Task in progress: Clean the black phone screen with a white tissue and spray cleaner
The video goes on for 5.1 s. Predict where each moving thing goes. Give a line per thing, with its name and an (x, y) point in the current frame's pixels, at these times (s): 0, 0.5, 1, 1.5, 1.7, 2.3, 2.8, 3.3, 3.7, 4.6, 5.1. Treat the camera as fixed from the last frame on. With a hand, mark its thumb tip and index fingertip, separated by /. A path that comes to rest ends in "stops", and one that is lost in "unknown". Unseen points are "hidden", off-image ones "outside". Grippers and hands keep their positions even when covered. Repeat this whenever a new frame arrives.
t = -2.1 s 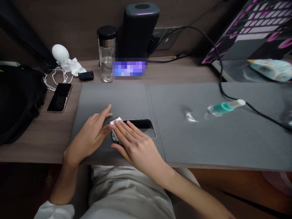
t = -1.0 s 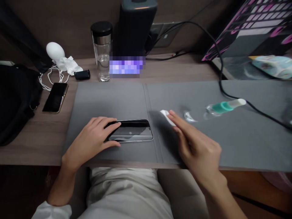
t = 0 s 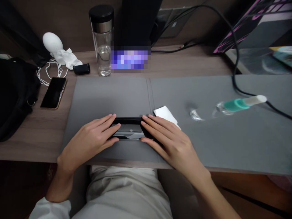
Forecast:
left hand: (117, 139)/(120, 126) (119, 139)/(120, 126) (119, 139)/(121, 125) (119, 139)/(121, 125) (119, 139)/(121, 125) (119, 139)/(120, 125) (120, 136)/(120, 124) (120, 137)/(120, 123) (117, 140)/(119, 114) (108, 137)/(110, 115) (113, 139)/(112, 118)
right hand: (144, 138)/(140, 121) (144, 138)/(141, 122) (145, 138)/(140, 122) (145, 139)/(141, 123) (145, 139)/(140, 123) (144, 138)/(139, 123) (145, 137)/(152, 112) (148, 137)/(153, 113) stops

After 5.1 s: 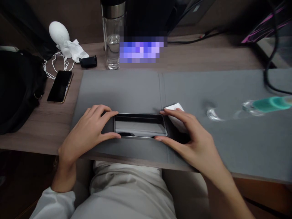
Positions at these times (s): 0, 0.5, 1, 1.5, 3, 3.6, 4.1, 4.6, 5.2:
right hand: (156, 136)/(165, 111) (155, 135)/(163, 111) (155, 136)/(162, 112) (156, 136)/(161, 111) (156, 136)/(161, 108) (156, 136)/(157, 111) stops

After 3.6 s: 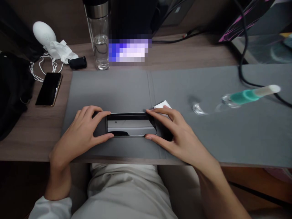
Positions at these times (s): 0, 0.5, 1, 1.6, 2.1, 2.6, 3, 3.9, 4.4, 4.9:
right hand: (147, 134)/(146, 110) (147, 134)/(146, 110) (147, 134)/(146, 110) (147, 134)/(146, 111) (157, 134)/(163, 107) (152, 138)/(147, 122) (114, 146)/(110, 127) (110, 144)/(108, 127) (124, 139)/(119, 125) (150, 135)/(139, 124)

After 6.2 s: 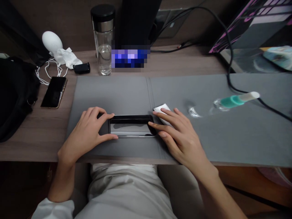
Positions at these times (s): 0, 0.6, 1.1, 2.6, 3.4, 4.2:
folded white tissue: (162, 111) (162, 111) (165, 114) (150, 113) (155, 123) (151, 119)
right hand: (160, 132)/(149, 125) (167, 130)/(164, 115) (171, 128)/(163, 116) (149, 132)/(143, 114) (151, 141)/(146, 128) (147, 138)/(143, 124)

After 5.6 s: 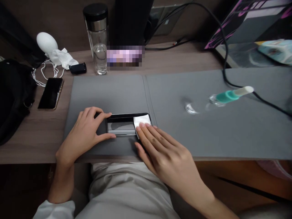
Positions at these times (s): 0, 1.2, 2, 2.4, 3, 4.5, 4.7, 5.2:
folded white tissue: (142, 123) (138, 114) (136, 121) (132, 114) (130, 115) (123, 122) (123, 125) (116, 116)
right hand: (139, 143)/(136, 128) (133, 135)/(133, 120) (131, 140)/(130, 127) (129, 130)/(128, 119) (125, 135)/(126, 120) (118, 148)/(120, 128) (119, 153)/(120, 132) (114, 138)/(112, 123)

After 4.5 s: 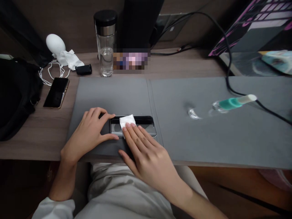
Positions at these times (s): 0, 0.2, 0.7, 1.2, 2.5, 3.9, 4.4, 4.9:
folded white tissue: (127, 123) (127, 126) (121, 117) (117, 114) (112, 116) (162, 111) (162, 111) (158, 114)
left hand: (119, 137)/(114, 116) (119, 138)/(114, 116) (115, 135)/(113, 117) (114, 133)/(112, 105) (112, 131)/(114, 107) (119, 136)/(123, 123) (123, 135)/(122, 120) (125, 138)/(127, 121)
right hand: (121, 149)/(124, 129) (122, 153)/(124, 133) (118, 139)/(116, 124) (115, 136)/(113, 121) (112, 134)/(107, 122) (147, 134)/(145, 118) (146, 135)/(145, 118) (160, 121)/(155, 112)

